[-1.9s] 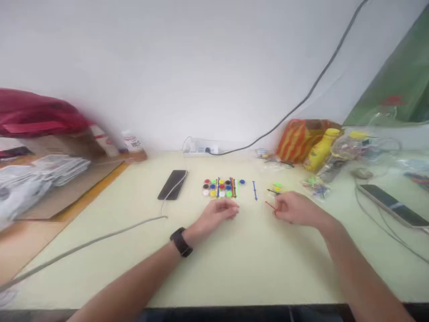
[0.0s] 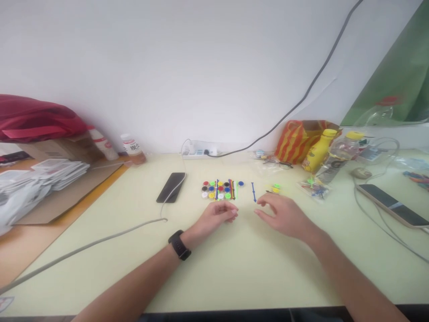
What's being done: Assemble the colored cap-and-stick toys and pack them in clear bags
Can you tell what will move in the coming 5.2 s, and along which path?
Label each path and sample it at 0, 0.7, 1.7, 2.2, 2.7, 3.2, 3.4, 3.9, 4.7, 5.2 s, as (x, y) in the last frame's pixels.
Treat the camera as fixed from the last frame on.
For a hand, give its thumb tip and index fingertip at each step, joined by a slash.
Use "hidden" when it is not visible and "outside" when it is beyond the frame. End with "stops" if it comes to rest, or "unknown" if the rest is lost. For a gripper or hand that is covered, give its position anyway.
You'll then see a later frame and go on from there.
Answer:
blue arrow stick: (254, 192) (243, 209) (242, 200) (225, 235) (229, 227) (250, 183) (251, 184) (257, 194) (236, 207) (237, 205)
blue round cap: (241, 183) (241, 183) (241, 183) (241, 183) (241, 183) (241, 183) (240, 183) (248, 200) (230, 209) (232, 207)
left hand: (239, 212)/(238, 214) (240, 213)/(239, 215) (225, 198)/(234, 203) (236, 208)/(238, 211) (221, 196)/(231, 202) (213, 193)/(223, 194) (215, 193)/(224, 196) (229, 203)/(229, 201) (240, 214)/(237, 210) (236, 206)/(238, 207)
right hand: (259, 211)/(260, 207) (252, 213)/(249, 215) (252, 211)/(239, 210) (246, 210)/(241, 211) (233, 228)/(233, 233) (259, 185)/(256, 188) (258, 188)/(256, 191) (263, 190)/(264, 194) (237, 207)/(233, 208) (237, 206)/(233, 207)

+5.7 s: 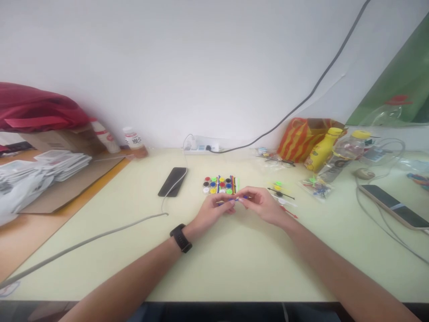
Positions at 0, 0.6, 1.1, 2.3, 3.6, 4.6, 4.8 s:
blue arrow stick: (238, 199) (237, 200) (237, 202) (236, 212) stops
blue round cap: (235, 199) (232, 201) (232, 204) (234, 208) stops
left hand: (237, 202)/(239, 201) (238, 205)/(240, 200) (237, 208)/(236, 203) (233, 214)/(231, 208) stops
right hand: (240, 200)/(235, 200) (239, 201)/(234, 200) (241, 203)/(236, 196) (245, 213)/(247, 183) (252, 205)/(257, 224) (248, 209)/(248, 188) (250, 206)/(258, 226)

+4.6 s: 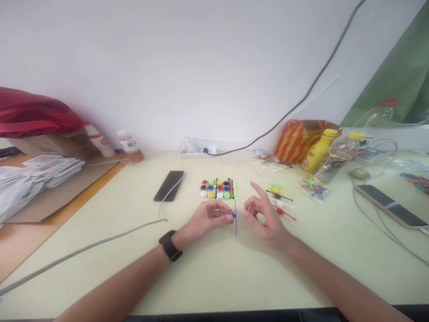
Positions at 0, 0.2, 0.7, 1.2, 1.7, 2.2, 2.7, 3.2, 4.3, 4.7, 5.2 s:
left hand: (232, 219)/(231, 214) (232, 218)/(230, 214) (233, 222)/(232, 214) (238, 229)/(241, 216) (233, 221)/(240, 220) (231, 222)/(238, 221) (229, 222)/(235, 220) (228, 228)/(237, 220) (231, 226)/(236, 219) stops
right hand: (247, 213)/(246, 191) (248, 210)/(257, 230) (237, 222)/(240, 220) (236, 223)/(239, 211) (235, 218)/(238, 221) (235, 223)/(234, 224) (236, 224)/(236, 225) (241, 230)/(236, 225) (241, 228)/(237, 222) (242, 207)/(242, 207) (252, 160)/(252, 161)

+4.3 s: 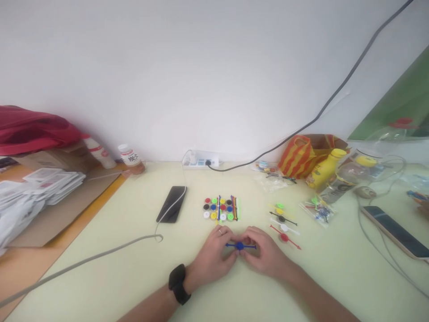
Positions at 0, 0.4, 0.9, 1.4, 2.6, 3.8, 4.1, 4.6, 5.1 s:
clear plastic bag: (271, 182) (271, 182) (271, 182) (267, 185) (228, 267) (239, 265) (244, 251) (241, 265) (241, 225)
left hand: (236, 252)/(242, 246) (238, 254)/(242, 246) (238, 253)/(241, 242) (239, 253)/(241, 243) (205, 222)/(230, 223) (232, 244)/(231, 229) (233, 242)/(229, 233) (230, 237)/(233, 236) (219, 221)/(217, 210)
right hand: (246, 253)/(242, 248) (248, 234)/(248, 234) (256, 174)/(256, 175) (255, 168)/(254, 171) (264, 248)/(266, 246) (254, 225)/(256, 228) (256, 220)/(254, 217) (244, 262)/(240, 252) (263, 216)/(265, 213)

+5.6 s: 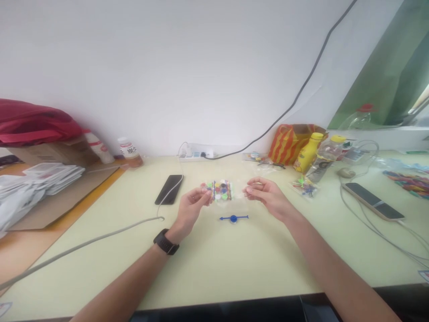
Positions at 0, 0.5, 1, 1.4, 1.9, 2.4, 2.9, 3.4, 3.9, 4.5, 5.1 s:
blue arrow stick: (234, 218) (234, 218) (234, 218) (234, 218) (234, 218) (234, 218) (234, 218) (234, 218) (234, 218) (234, 218) (231, 191)
blue round cap: (233, 218) (233, 218) (233, 218) (233, 218) (233, 218) (233, 218) (233, 218) (233, 218) (233, 218) (233, 218) (231, 192)
clear plastic bag: (229, 193) (224, 198) (234, 209) (235, 210) (239, 214) (245, 210) (239, 200) (234, 180) (222, 179) (213, 175) (210, 174)
left hand: (211, 194)/(210, 196) (218, 201)/(223, 191) (221, 209)/(225, 195) (221, 210)/(226, 197) (220, 210)/(225, 196) (221, 205)/(226, 207) (209, 192)/(210, 179) (245, 204)/(263, 171) (219, 199)/(233, 184) (203, 182)/(209, 172) (204, 189)/(207, 177)
right hand: (249, 189)/(250, 186) (256, 215)/(229, 203) (261, 216)/(220, 198) (263, 217)/(220, 203) (260, 219)/(218, 203) (271, 203)/(222, 194) (235, 241)/(223, 191) (253, 229)/(220, 188) (237, 196)/(220, 189) (239, 221)/(241, 209) (238, 194)/(243, 199)

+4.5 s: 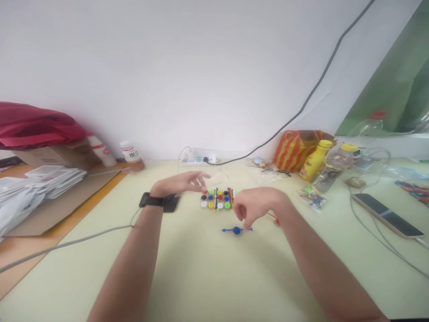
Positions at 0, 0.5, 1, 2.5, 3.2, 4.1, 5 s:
blue arrow stick: (237, 230) (234, 200) (246, 174) hidden hidden hidden hidden
blue round cap: (237, 231) (235, 201) (246, 174) hidden hidden hidden hidden
clear plastic bag: (216, 182) (213, 181) (222, 186) (234, 187) stops
green cap-and-stick toy: (276, 198) (276, 198) (276, 198) (275, 195) (266, 168) hidden hidden
yellow cap-and-stick toy: (275, 201) (275, 201) (275, 201) (275, 201) (275, 201) (275, 201) (265, 159)
left hand: (206, 191)/(211, 179) (206, 198)/(210, 185) (219, 206)/(228, 185) (229, 195)/(235, 189) (227, 190)/(234, 187) (230, 186)/(239, 184) (231, 186)/(239, 184)
right hand: (243, 235)/(246, 222) (243, 205)/(247, 210) (251, 173)/(254, 178) (286, 200)/(284, 197) (272, 162)/(270, 166) (251, 165)/(250, 167) (272, 159)/(271, 161)

